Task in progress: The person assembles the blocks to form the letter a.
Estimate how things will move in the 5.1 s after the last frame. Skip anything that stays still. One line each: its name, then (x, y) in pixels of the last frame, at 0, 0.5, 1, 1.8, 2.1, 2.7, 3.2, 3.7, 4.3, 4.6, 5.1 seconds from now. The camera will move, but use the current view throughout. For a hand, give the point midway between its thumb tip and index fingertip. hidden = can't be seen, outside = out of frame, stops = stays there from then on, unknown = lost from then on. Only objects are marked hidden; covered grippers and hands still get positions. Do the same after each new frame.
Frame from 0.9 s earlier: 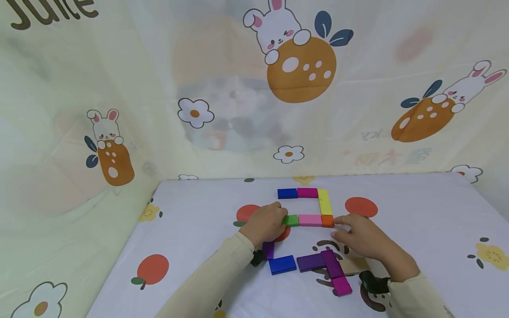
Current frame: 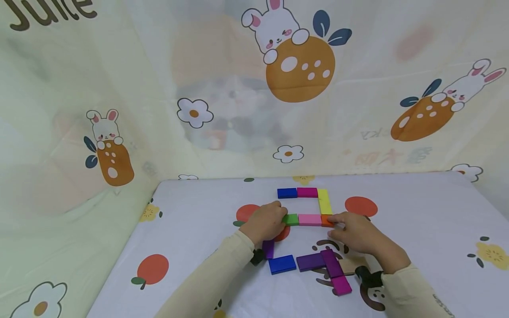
violet rectangular block: (268, 249) (268, 249) (268, 249) (268, 249) (268, 249) (268, 249) (268, 249) (269, 242) (270, 236) (271, 231) (271, 227)
left hand: (292, 219) (293, 219) (292, 219) (292, 219) (293, 219) (293, 219) (288, 223) (280, 239) (279, 235) (280, 231) (281, 225)
right hand: (333, 225) (333, 225) (334, 225) (333, 226) (333, 226) (333, 226) (333, 226) (329, 235) (303, 256) (297, 260) (297, 261)

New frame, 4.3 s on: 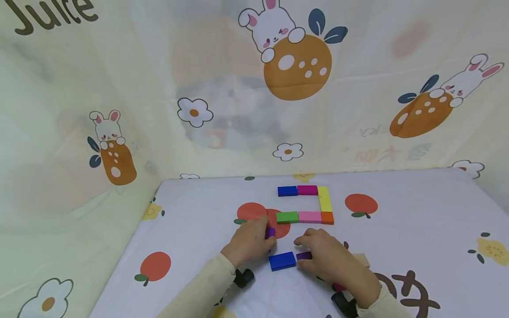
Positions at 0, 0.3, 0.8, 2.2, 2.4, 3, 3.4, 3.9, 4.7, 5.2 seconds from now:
blue rectangular block: (282, 261) (282, 261) (282, 260) (276, 248) (276, 248) (275, 249) (275, 249) (275, 250) (273, 250) (279, 251)
left hand: (279, 233) (280, 228) (281, 223) (282, 222) (281, 222) (282, 221) (282, 221) (282, 221) (276, 244) (282, 245)
right hand: (303, 253) (297, 257) (297, 257) (291, 252) (291, 253) (289, 254) (288, 255) (289, 255) (316, 257) (314, 255)

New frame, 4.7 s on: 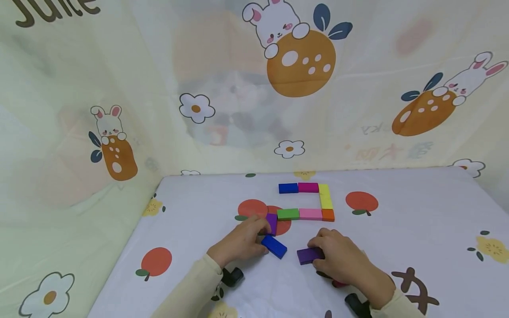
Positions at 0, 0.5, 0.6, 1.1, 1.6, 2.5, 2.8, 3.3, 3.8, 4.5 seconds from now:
left hand: (277, 241) (283, 242) (284, 242) (287, 242) (287, 243) (286, 227) (288, 213) stops
right hand: (317, 254) (315, 252) (315, 253) (315, 254) (315, 254) (319, 247) (333, 248) (334, 252) (334, 249) (335, 244)

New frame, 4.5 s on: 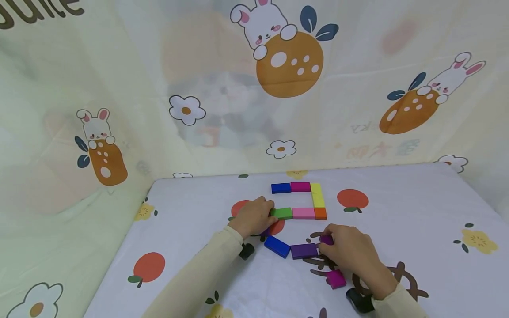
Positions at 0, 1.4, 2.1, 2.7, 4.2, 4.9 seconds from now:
violet rectangular block: (266, 231) (264, 221) stops
plum rectangular block: (327, 240) (324, 232) (322, 230) stops
small magenta square block: (336, 279) (336, 279) (336, 279) (336, 279) (332, 268) (325, 248)
left hand: (283, 215) (307, 250) stops
right hand: (328, 242) (327, 230) (327, 228) (327, 227) (332, 268) (328, 247)

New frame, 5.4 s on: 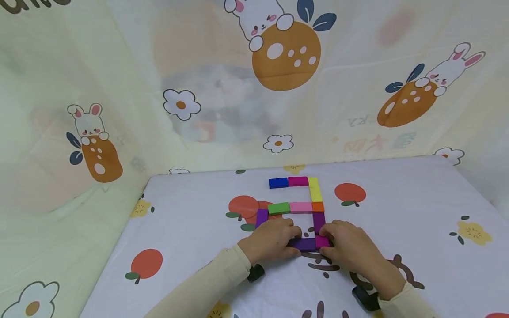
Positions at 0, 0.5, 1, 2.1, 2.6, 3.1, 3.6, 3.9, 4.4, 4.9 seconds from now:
plain wooden block: hidden hidden hidden (349, 251) (344, 245) (341, 242) (337, 242) stops
left hand: (307, 244) (307, 244) (307, 244) (292, 237) (283, 237) stops
right hand: (325, 242) (326, 242) (325, 242) (351, 252) (351, 244) (348, 240) (336, 241) (333, 242) (332, 241) (338, 240)

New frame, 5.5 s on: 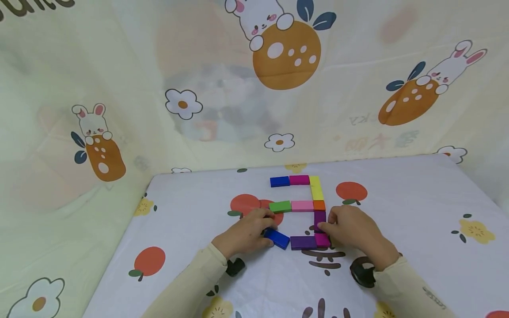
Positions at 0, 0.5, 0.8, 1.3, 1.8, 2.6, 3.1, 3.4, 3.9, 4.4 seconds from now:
left hand: (283, 234) (283, 234) (283, 234) (283, 234) (283, 234) (286, 225) (297, 206) stops
right hand: (331, 227) (327, 227) (327, 228) (328, 228) (340, 237) (340, 236) (337, 231) stops

